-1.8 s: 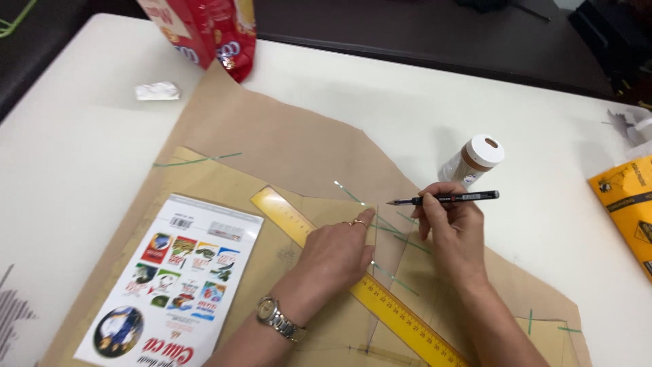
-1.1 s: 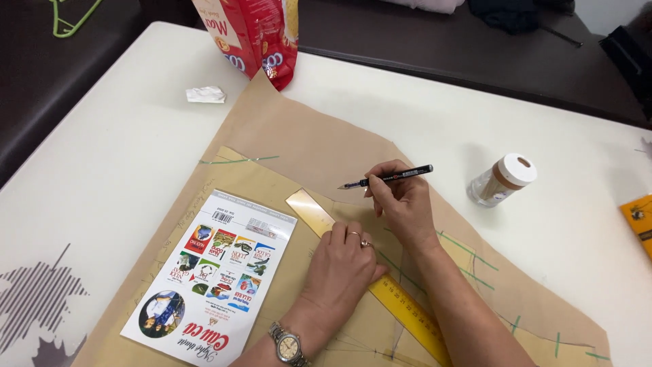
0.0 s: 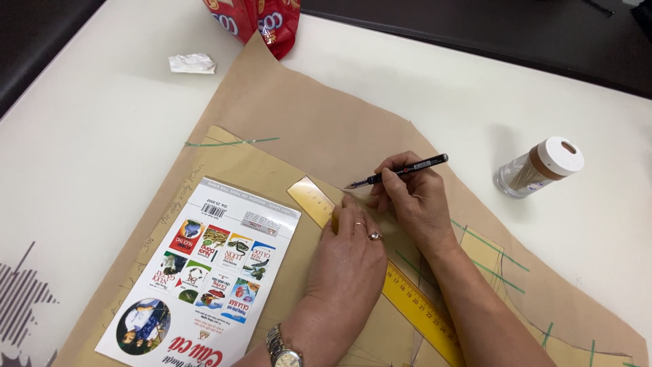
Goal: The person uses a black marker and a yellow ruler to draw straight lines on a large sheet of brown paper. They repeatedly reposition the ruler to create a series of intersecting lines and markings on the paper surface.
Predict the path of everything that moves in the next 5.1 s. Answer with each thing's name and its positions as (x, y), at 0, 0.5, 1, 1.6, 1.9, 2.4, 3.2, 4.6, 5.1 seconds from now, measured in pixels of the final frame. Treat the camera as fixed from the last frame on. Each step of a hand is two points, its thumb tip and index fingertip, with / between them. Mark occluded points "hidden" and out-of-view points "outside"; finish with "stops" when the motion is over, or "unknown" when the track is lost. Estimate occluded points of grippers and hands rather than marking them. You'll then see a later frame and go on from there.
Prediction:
black marker pen: (397, 172) (396, 174) (396, 174) (395, 175) (393, 174) (405, 174) (431, 172) (447, 171) (460, 169)
left hand: (373, 252)/(366, 207) (372, 251)/(366, 208) (373, 255)/(368, 211) (365, 263)/(372, 222) (370, 256)/(369, 220) (371, 255)/(374, 207) (372, 257)/(387, 211) (378, 243)/(400, 218) (378, 246)/(410, 214)
right hand: (386, 170)/(380, 175) (385, 172)/(378, 176) (384, 171)/(379, 176) (382, 174)/(378, 178) (381, 175)/(377, 179) (395, 177)/(387, 179) (419, 176)/(411, 177) (434, 175)/(427, 175) (449, 175)/(441, 176)

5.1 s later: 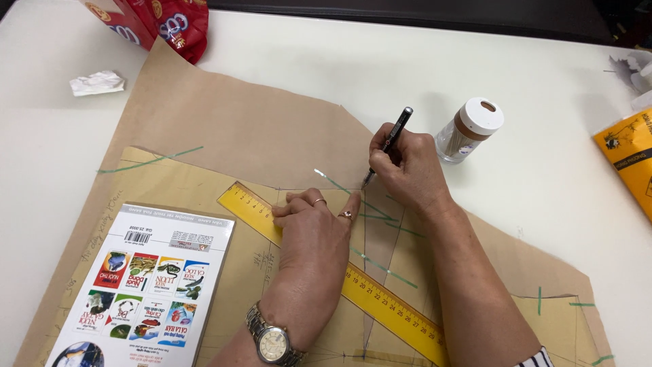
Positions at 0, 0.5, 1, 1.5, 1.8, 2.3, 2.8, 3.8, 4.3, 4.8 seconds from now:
black marker pen: (388, 146) (373, 152) (389, 146) (380, 148) (372, 151) (381, 142) (311, 131) (131, 115) (115, 115) (110, 122)
left hand: (322, 238)/(350, 199) (324, 235)/(337, 211) (324, 237)/(351, 196) (327, 237)/(344, 202) (324, 236)/(330, 215) (281, 232)/(292, 210) (259, 244)/(271, 250) (152, 208)/(147, 177) (175, 204)/(178, 190) (170, 207)/(175, 186)
right hand: (378, 154)/(372, 156) (360, 157)/(357, 161) (379, 153)/(374, 156) (370, 156)/(365, 159) (358, 158)/(355, 161) (362, 141)/(357, 149) (290, 132)/(293, 139) (114, 121)/(120, 121) (98, 122)/(106, 125) (95, 132)/(98, 133)

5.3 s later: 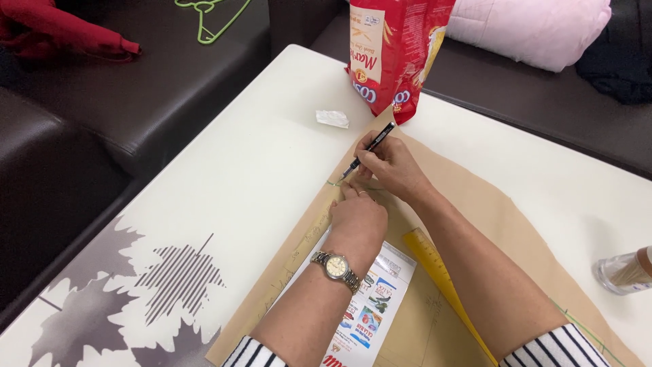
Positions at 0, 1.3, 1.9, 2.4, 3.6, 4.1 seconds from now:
black marker pen: (367, 152) (378, 147) (374, 150) (378, 146) (381, 156) (388, 159)
left hand: (363, 225)/(364, 209) (373, 221)/(366, 207) (376, 218)/(367, 198) (376, 223)/(369, 201) (371, 224)/(362, 201) (381, 222)/(367, 205)
right hand: (357, 155)/(353, 155) (367, 149)/(365, 149) (363, 151)/(361, 151) (367, 147)/(365, 146) (374, 157)/(368, 156) (380, 162)/(375, 160)

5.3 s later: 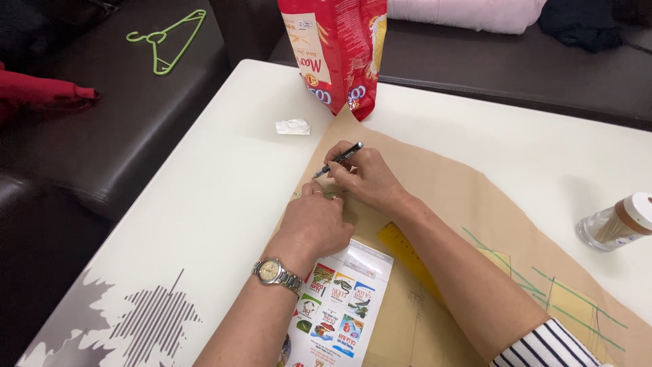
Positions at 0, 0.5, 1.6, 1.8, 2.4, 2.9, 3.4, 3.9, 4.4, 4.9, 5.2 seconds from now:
black marker pen: (337, 161) (339, 162) (367, 166) (371, 167) (375, 172) (372, 173) (389, 180) (395, 184) (413, 190) (425, 194) (428, 195)
left hand: (346, 227)/(334, 211) (339, 221)/(323, 208) (344, 219)/(328, 197) (344, 224)/(330, 196) (346, 224)/(341, 203) (348, 223)/(347, 204) (345, 226)/(348, 207) (357, 235)/(367, 215) (359, 236)/(371, 219) (363, 240)/(379, 221) (376, 236)/(382, 221)
right hand: (331, 164)/(325, 162) (332, 163)/(326, 162) (359, 168)/(354, 169) (367, 170)/(356, 172) (364, 177)/(359, 174) (361, 177)/(355, 175) (378, 184)/(371, 181) (384, 188)/(378, 188) (400, 196)/(396, 195) (412, 200)/(409, 200) (416, 200)/(412, 200)

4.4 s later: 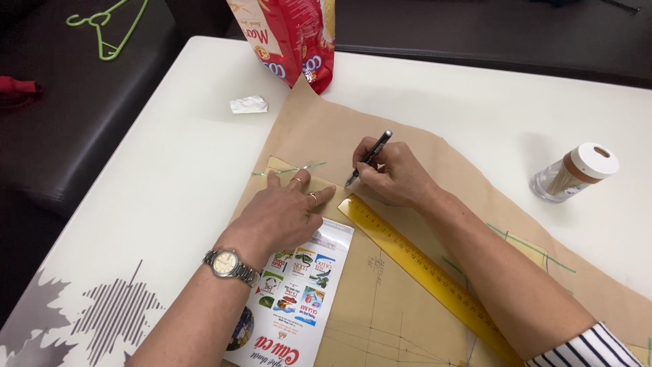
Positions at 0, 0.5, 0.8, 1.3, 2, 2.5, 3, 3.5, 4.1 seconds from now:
black marker pen: (369, 159) (381, 162) (384, 163) (384, 165) (408, 169) (390, 170) (405, 174) (416, 176) (389, 169)
left hand: (315, 209)/(330, 192) (319, 213)/(338, 193) (334, 208)/(342, 193) (349, 221)/(357, 205) (350, 223)/(374, 208) (351, 221)/(373, 207) (352, 222)/(377, 208) (353, 221)/(377, 207) (351, 219)/(369, 217)
right hand: (356, 166)/(353, 165) (368, 169)/(366, 169) (372, 169)/(370, 169) (373, 171)/(369, 170) (395, 171)/(390, 173) (378, 174)/(372, 173) (392, 180)/(386, 180) (402, 184)/(398, 186) (374, 175)/(371, 173)

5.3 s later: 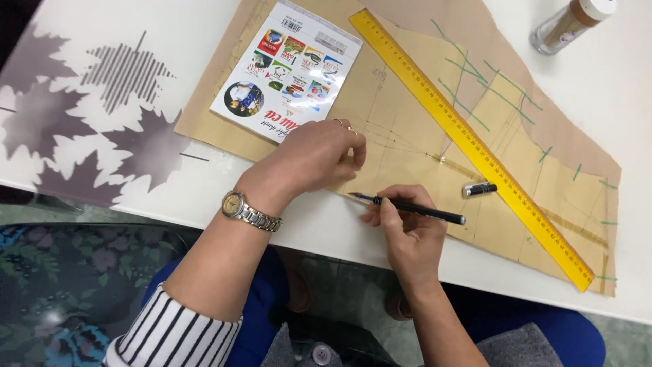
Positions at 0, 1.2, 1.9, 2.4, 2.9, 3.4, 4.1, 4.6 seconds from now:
black marker pen: (406, 207) (396, 210) (396, 208) (395, 206) (476, 206) (593, 230) (593, 241) (579, 235)
left hand: (348, 173)/(355, 168) (329, 172)/(353, 169) (327, 171)/(352, 169) (327, 169)/(352, 169) (335, 180)/(357, 171) (359, 166)/(368, 159) (375, 135)/(376, 132) (395, 147)/(390, 150)
right hand: (386, 198)/(381, 196) (371, 201)/(371, 198) (374, 201)/(371, 197) (371, 200)/(371, 196) (452, 196)/(449, 191) (575, 217)/(565, 212) (574, 225)/(568, 219) (561, 220)/(553, 215)

